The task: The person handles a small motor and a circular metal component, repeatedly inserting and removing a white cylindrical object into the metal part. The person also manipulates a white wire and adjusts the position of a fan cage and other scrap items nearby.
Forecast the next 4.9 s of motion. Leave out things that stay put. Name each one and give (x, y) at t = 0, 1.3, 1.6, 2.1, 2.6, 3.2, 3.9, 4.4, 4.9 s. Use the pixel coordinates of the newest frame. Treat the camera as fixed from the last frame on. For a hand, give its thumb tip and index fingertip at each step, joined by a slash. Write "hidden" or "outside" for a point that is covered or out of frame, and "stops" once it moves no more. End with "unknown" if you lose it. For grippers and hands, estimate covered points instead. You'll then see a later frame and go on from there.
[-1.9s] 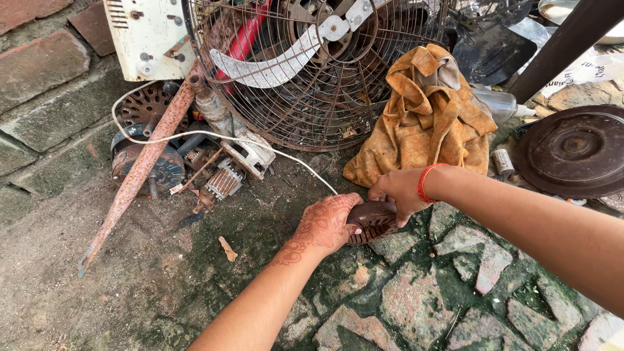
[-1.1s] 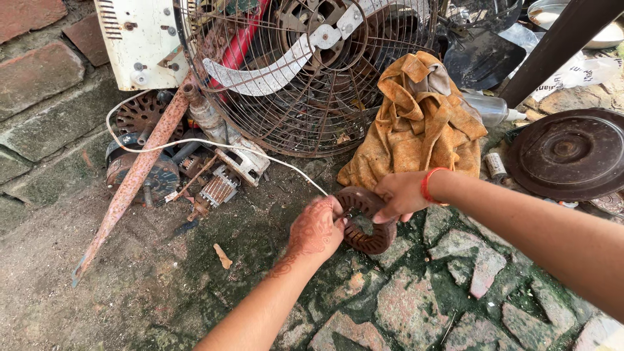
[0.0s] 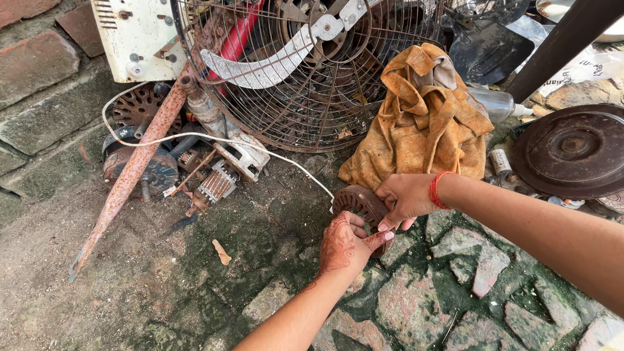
rusty slotted metal stator ring: (363, 216) (365, 217) (367, 218) (372, 229) (371, 226) (361, 221) (348, 230) (352, 230) (353, 228)
left hand: (393, 239)/(361, 226) (367, 232)/(358, 226) (355, 227)/(359, 222) (359, 231)/(366, 202) (361, 226)/(360, 211) (346, 214)/(351, 188) (347, 232)/(332, 205) (349, 232)/(336, 203) (354, 228)/(341, 200)
right hand: (381, 230)/(378, 221) (376, 229)/(369, 214) (374, 228)/(367, 214) (379, 236)/(378, 218) (377, 235)/(375, 220) (375, 213)/(362, 202) (353, 221)/(342, 197) (362, 218)/(344, 197) (363, 213)/(349, 195)

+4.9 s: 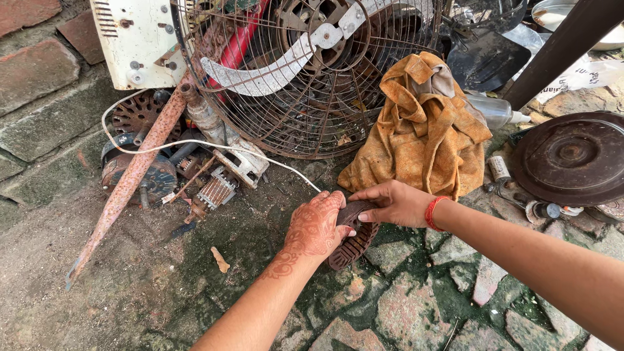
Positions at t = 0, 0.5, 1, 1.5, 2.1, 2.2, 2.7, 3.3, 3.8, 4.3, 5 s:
rusty slotted metal stator ring: (353, 235) (354, 236) (355, 236) (363, 233) stops
left hand: (354, 235)/(340, 207) (356, 235)/(342, 208) (349, 240)/(341, 211) (357, 237)/(359, 206) (353, 233)/(357, 207) (353, 231)/(357, 205) (356, 223)/(364, 196) (355, 229)/(360, 205) stops
right hand: (362, 220)/(348, 201) (366, 221)/(348, 198) (375, 229)/(358, 211) (378, 233)/(376, 208) (381, 244)/(379, 208) (379, 242)/(381, 208) (377, 234)/(383, 207) (382, 236)/(375, 202) (374, 226)/(370, 205) (378, 230)/(372, 205) (373, 232)/(372, 208)

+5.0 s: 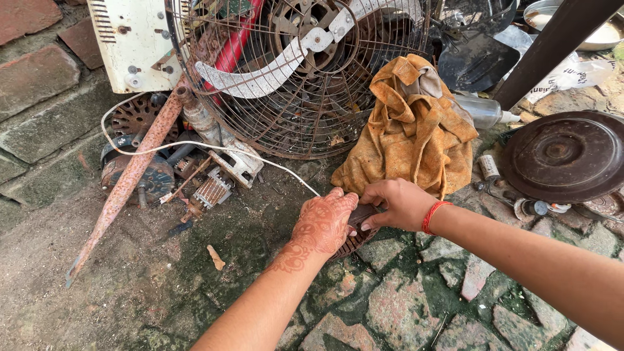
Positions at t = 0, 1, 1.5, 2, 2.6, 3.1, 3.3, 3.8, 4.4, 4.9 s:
rusty slotted metal stator ring: (357, 229) (348, 231) (347, 231) (347, 232) (350, 233) (352, 233) (355, 231) (360, 226) (356, 234) (343, 217)
left hand: (351, 229)/(352, 200) (349, 227)/(336, 203) (347, 228)/(335, 206) (346, 227)/(333, 205) (350, 232)/(344, 203) (351, 233)/(346, 204) (353, 232)/(349, 203) (355, 231)/(353, 202) (336, 234)/(341, 204) (362, 229)/(332, 205)
right hand: (365, 229)/(365, 206) (358, 221)/(358, 197) (362, 215)/(362, 198) (362, 230)/(360, 193) (366, 223)/(363, 205) (370, 225)/(360, 202) (373, 214)/(376, 203) (372, 229)/(366, 206) (376, 249)/(367, 223) (363, 256)/(355, 235)

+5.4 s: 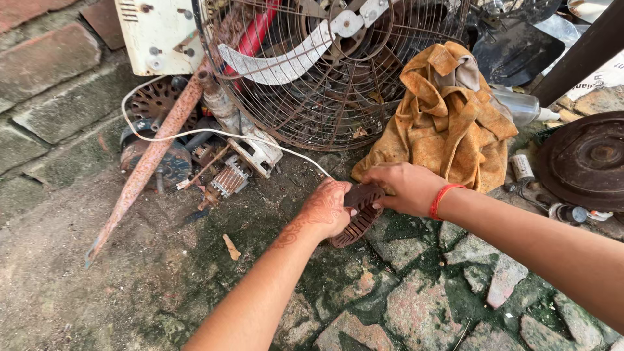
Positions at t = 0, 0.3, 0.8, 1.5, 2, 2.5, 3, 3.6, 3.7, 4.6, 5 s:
rusty slotted metal stator ring: (356, 214) (356, 213) (357, 213) (389, 221) (620, 241) outside outside stops
rusty wire fan cage: (330, 46) (330, 46) (330, 46) (330, 46) (330, 46) (330, 46) (330, 46) (330, 46) (330, 46) outside outside
left hand: (356, 213)/(350, 192) (354, 210)/(349, 193) (359, 223)/(349, 191) (370, 227)/(378, 197) (423, 218)/(431, 182) (414, 209)/(420, 176) (360, 172)/(384, 140) (258, 26)/(272, 48) (275, 49)/(269, 42) outside (277, 15)/outside
right hand: (378, 208)/(367, 183) (374, 197)/(364, 179) (377, 203)/(369, 184) (403, 231)/(404, 204) (621, 234)/(600, 198) outside (556, 93)/(566, 78) (312, 137)/(318, 90) (319, 87)/(313, 87) (340, 50)/(341, 30) outside

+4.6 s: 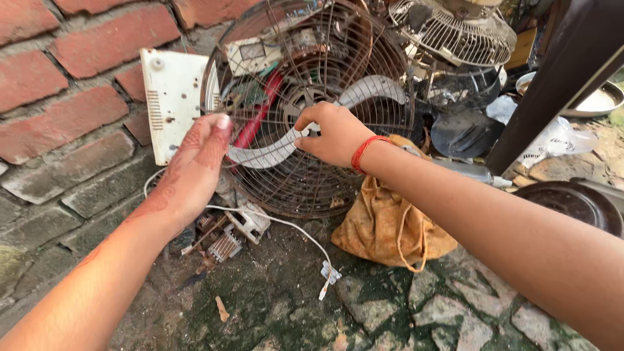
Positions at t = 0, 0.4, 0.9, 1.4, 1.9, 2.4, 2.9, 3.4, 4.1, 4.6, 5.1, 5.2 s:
rusty wire fan cage: (307, 109) (317, 103) (314, 113) (323, 123) (328, 116) (331, 110) (322, 109) (315, 105) stops
white wire: (239, 211) (239, 211) (239, 211) (224, 215) (199, 216) (223, 210) (241, 210) stops
small rusty blue round motor: (180, 239) (180, 239) (180, 239) (180, 239) (180, 239) (180, 239) (164, 228) (172, 228) (163, 229) (169, 219) (152, 220) (152, 220)
left hand: (222, 119)/(223, 118) (248, 133)/(236, 102) (203, 153)/(197, 130) (187, 176)/(184, 154) (162, 171)/(161, 150) (181, 181)/(180, 172) (215, 204)/(212, 199) (216, 208)/(209, 213) (203, 211)/(205, 218) (200, 210)/(196, 222) (200, 205)/(198, 213) (216, 213)/(215, 224)
right hand: (299, 147)/(302, 132) (318, 101)/(320, 89) (307, 100)/(310, 79) (247, 127)/(262, 117) (274, 151)/(273, 130) (281, 139)/(267, 111) (265, 140)/(261, 114) (250, 128)/(263, 118) (242, 133)/(258, 114) (241, 131)/(259, 113) (239, 138)/(258, 115) (239, 139)/(258, 117)

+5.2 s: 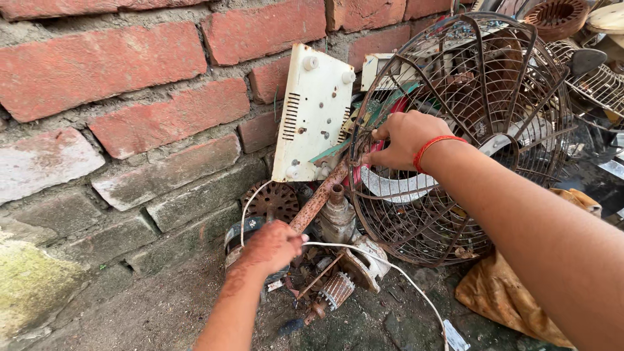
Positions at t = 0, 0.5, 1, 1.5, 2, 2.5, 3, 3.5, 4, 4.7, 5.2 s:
rusty wire fan cage: (462, 138) (466, 136) (466, 135) (467, 135) (464, 137) (467, 133) (460, 141) (456, 147) (453, 148) (453, 164) hidden
white wire: (336, 245) (339, 242) (339, 242) (339, 242) (343, 237) (351, 237) (338, 235) stops
small rusty blue round motor: (246, 247) (246, 247) (246, 247) (263, 260) (257, 254) (250, 245) stops
left hand: (303, 242)/(297, 254) (330, 272)/(327, 269) (332, 267)/(327, 260) (257, 219)/(236, 200) (271, 233)/(253, 220) (327, 251)/(314, 258) (303, 274)/(308, 269) (295, 253)/(297, 244) (292, 256)/(293, 250) (289, 252)/(302, 235) (299, 242)/(302, 229)
right hand: (364, 164)/(381, 140) (367, 166)/(383, 139) (365, 163)/(388, 142) (358, 162)/(401, 157) (354, 165)/(395, 159) (356, 162)/(398, 154) (360, 159)/(380, 141) (366, 148)/(371, 134) (364, 151)/(365, 134) (355, 151)/(368, 140) unknown

